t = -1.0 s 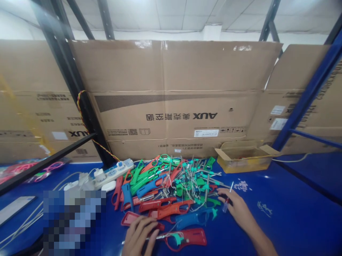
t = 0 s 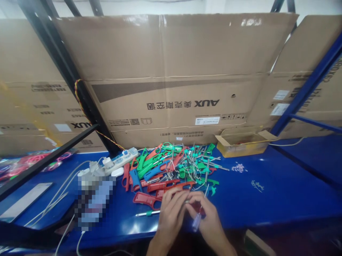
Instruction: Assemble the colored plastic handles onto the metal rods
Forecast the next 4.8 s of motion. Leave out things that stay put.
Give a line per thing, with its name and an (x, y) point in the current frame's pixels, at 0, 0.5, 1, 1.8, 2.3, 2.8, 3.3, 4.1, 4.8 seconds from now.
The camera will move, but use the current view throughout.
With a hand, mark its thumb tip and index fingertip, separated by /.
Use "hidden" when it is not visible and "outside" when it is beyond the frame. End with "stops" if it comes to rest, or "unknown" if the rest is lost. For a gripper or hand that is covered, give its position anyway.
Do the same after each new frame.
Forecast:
screwdriver with clear purple handle: (199, 215) (250, 177) (255, 171) (197, 207) (196, 211) (197, 210) (197, 212) (193, 215) (202, 210)
small clear fuel cartridge: (187, 201) (159, 207) (157, 208) (182, 205) (180, 204) (180, 203) (182, 205) (176, 203) (195, 193)
left hand: (185, 202)/(191, 194) (164, 205)/(165, 200) (163, 204)/(164, 200) (181, 206)/(184, 199) (177, 202)/(181, 203) (177, 202)/(180, 202) (178, 205)/(181, 204) (170, 199)/(173, 196) (179, 199)/(180, 198)
right hand: (187, 204)/(188, 205) (242, 174)/(242, 173) (249, 171)/(246, 171) (186, 197)/(185, 199) (186, 200)/(183, 202) (187, 201)/(186, 204) (189, 204)/(188, 210) (183, 206)/(181, 197) (193, 198)/(191, 195)

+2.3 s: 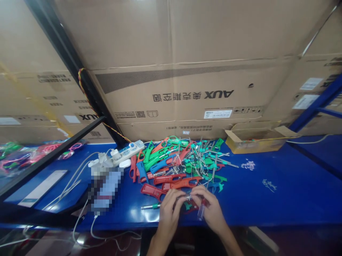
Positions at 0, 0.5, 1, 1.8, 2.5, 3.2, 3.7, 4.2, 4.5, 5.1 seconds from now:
small clear fuel cartridge: (186, 198) (186, 198) (188, 200) (183, 197) (201, 189) (195, 201) stops
left hand: (184, 196)/(187, 197) (183, 197)/(186, 197) (184, 200)/(187, 199) (176, 194)/(179, 190) (185, 193)/(186, 192) (186, 198)/(190, 196) (188, 199)/(191, 201) stops
right hand: (193, 196)/(190, 197) (193, 196)/(192, 199) (195, 200)/(194, 205) (189, 201)/(187, 192) (200, 194)/(198, 190) (195, 204)/(193, 200) stops

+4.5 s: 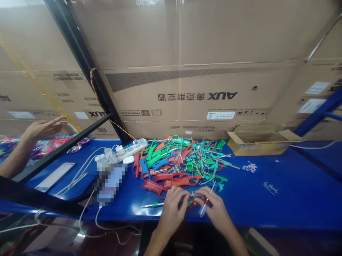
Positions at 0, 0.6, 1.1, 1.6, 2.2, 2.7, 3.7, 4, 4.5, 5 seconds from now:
left hand: (188, 195)/(191, 197) (188, 196)/(191, 197) (188, 196)/(191, 197) (189, 197)/(191, 198) (190, 197)/(192, 200) (184, 201)/(185, 190) (187, 208)/(186, 198) (185, 206)/(186, 195) (184, 206)/(184, 197) (184, 205)/(183, 197)

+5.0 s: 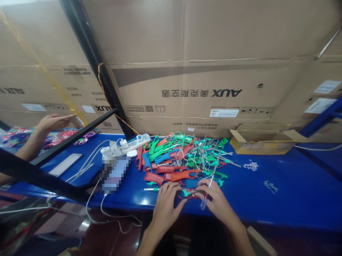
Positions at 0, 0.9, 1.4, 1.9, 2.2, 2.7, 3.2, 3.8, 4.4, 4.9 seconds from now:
screwdriver with clear purple handle: (205, 198) (220, 192) (225, 188) (224, 192) (237, 198) (231, 197) (220, 195) (209, 197) (210, 195) (217, 195)
right hand: (197, 193)/(195, 192) (209, 185)/(206, 181) (216, 181)/(213, 179) (215, 181)/(210, 177) (228, 182)/(218, 177) (220, 182)/(214, 182) (207, 183)/(203, 188) (198, 190)/(196, 191) (198, 190)/(197, 191) (206, 184)/(205, 186)

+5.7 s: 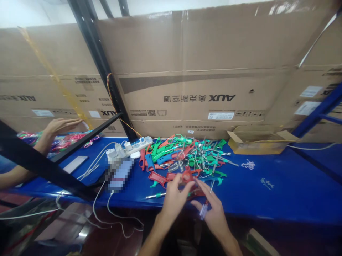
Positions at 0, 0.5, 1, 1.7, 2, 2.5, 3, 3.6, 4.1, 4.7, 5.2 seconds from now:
screwdriver with clear purple handle: (205, 207) (213, 194) (206, 198) (207, 200) (208, 201) (208, 199) (210, 200) (209, 200) (209, 199) (212, 197) (212, 197)
red handle cover half: (187, 176) (192, 179) (190, 190) (192, 192) (192, 192) (193, 193) (194, 193) (194, 191) (196, 190) (200, 186) (199, 187)
left hand: (191, 180)/(189, 181) (174, 187)/(174, 176) (175, 193)/(178, 189) (176, 192)/(179, 189) (177, 193)/(178, 189) (178, 194)/(178, 189) (178, 193)/(179, 188) (177, 191)/(180, 190) (179, 190)/(181, 190) (179, 190)/(179, 186) (178, 193)/(181, 193)
right hand: (194, 198)/(196, 181) (205, 188)/(201, 179) (197, 194)/(193, 187) (198, 194)/(195, 190) (198, 195)/(195, 191) (198, 196)/(197, 191) (200, 194)/(197, 192) (199, 195)/(197, 192) (199, 194)/(197, 193) (204, 187)/(201, 187) (204, 188)/(201, 187)

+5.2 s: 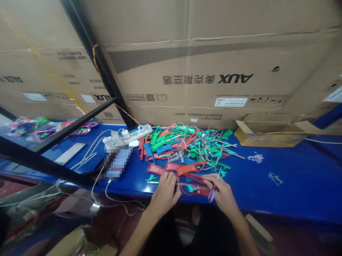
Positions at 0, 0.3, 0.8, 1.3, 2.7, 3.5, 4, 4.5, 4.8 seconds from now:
screwdriver with clear purple handle: (213, 191) (214, 192) (215, 206) (208, 198) (206, 202) (187, 205) (184, 205) stops
red handle shell with metal rod and green trigger: (190, 189) (189, 191) (187, 189) (182, 184) stops
red handle cover half: (200, 180) (200, 181) (197, 194) (191, 190) (187, 196) (169, 200) stops
left hand: (177, 185)/(180, 185) (176, 185)/(179, 186) (175, 185)/(179, 183) (172, 186)/(181, 179) (168, 183)/(170, 180) (169, 182)/(172, 179) (170, 180)/(172, 178) (166, 181)/(173, 176) (169, 178)/(173, 177)
right hand: (205, 181)/(201, 180) (205, 181)/(202, 181) (203, 192)/(200, 196) (196, 186)/(194, 190) (194, 190)/(192, 194) (179, 192)/(176, 200) (178, 193)/(179, 205) (177, 194)/(178, 203) (176, 194)/(177, 202)

